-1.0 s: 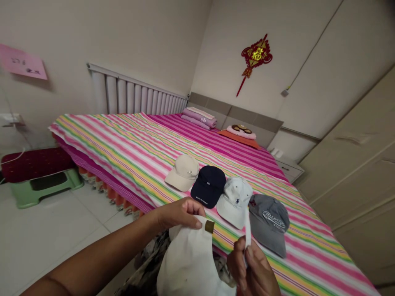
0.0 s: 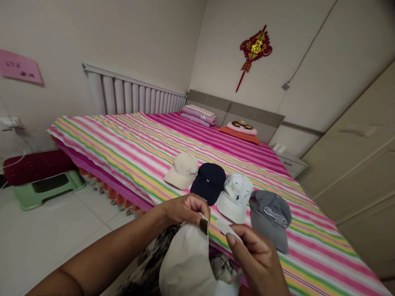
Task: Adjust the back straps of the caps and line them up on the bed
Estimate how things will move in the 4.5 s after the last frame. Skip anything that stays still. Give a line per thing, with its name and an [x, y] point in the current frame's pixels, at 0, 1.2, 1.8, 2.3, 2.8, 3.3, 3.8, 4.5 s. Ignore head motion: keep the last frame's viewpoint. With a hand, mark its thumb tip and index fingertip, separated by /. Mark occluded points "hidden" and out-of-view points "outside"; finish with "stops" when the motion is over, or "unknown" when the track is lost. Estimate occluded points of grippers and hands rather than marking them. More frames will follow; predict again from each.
left hand: [203, 222]/[204, 223] [206, 223]/[206, 222] [207, 223]/[207, 222] [209, 225]/[208, 223] [213, 226]/[210, 225] [215, 228]/[211, 226] [216, 224]/[211, 218] [212, 231]/[210, 222]
right hand: [226, 234]/[222, 242] [219, 233]/[221, 247] [219, 232]/[218, 243] [219, 232]/[217, 245] [220, 230]/[220, 241] [220, 228]/[220, 241] [221, 226]/[221, 237] [221, 222]/[221, 234]

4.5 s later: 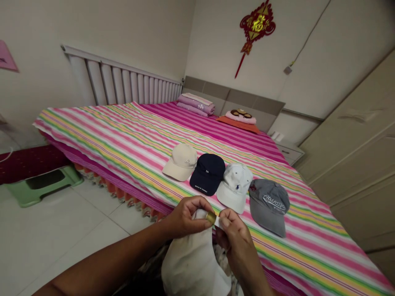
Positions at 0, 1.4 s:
right hand: [222, 214]/[222, 225] [217, 217]/[214, 224]

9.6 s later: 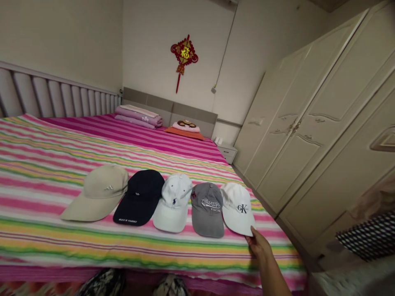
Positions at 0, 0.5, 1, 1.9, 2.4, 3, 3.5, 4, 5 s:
beige cap: [99, 192] [99, 192] [99, 192] [99, 193] [90, 185] [88, 191] stops
navy cap: [141, 197] [141, 197] [141, 197] [141, 197] [141, 197] [140, 197] [132, 195] stops
right hand: [250, 222]/[250, 223] [254, 226]/[252, 228] [212, 236]/[211, 248] unknown

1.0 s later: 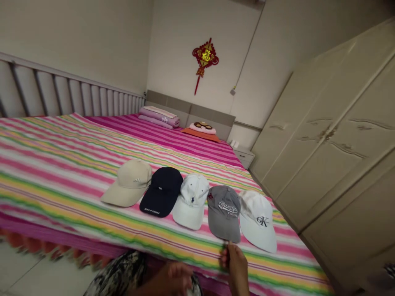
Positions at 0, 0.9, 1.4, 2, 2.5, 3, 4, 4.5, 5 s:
beige cap: [129, 183] [129, 183] [122, 175] [121, 180] stops
gray lettered cap: [224, 212] [224, 212] [224, 212] [224, 212] [224, 212] [224, 212] [222, 211] [217, 210] [216, 211]
left hand: [190, 280]/[191, 275] [120, 201]/[121, 199] [111, 197]/[111, 196] [147, 208]/[144, 211] [142, 206]/[138, 209] [144, 209]/[140, 211] stops

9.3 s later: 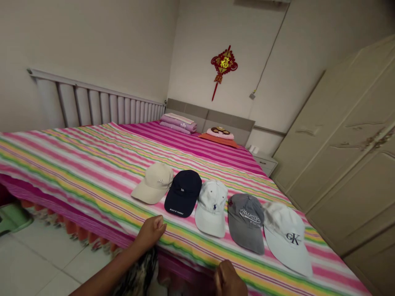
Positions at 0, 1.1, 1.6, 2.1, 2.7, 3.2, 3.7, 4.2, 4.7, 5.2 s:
beige cap: [154, 183] [155, 182] [166, 203] outside outside outside outside outside outside [185, 290]
left hand: [165, 224]/[156, 228] [143, 195]/[142, 190] [149, 236]/[150, 225] [162, 248]/[173, 248] [195, 268]/[206, 255] [207, 264]/[209, 262] [209, 267]/[208, 267] [207, 270]/[204, 264] [192, 236]/[191, 239] [169, 231]/[176, 245]
right hand: [221, 267]/[217, 276] [251, 264]/[249, 272] [215, 245]/[203, 245] [235, 266]/[228, 255] [236, 273]/[224, 269] [220, 266]/[223, 277] [216, 264]/[219, 275] [219, 263]/[222, 275] [243, 263]/[223, 257] [229, 257]/[220, 252]

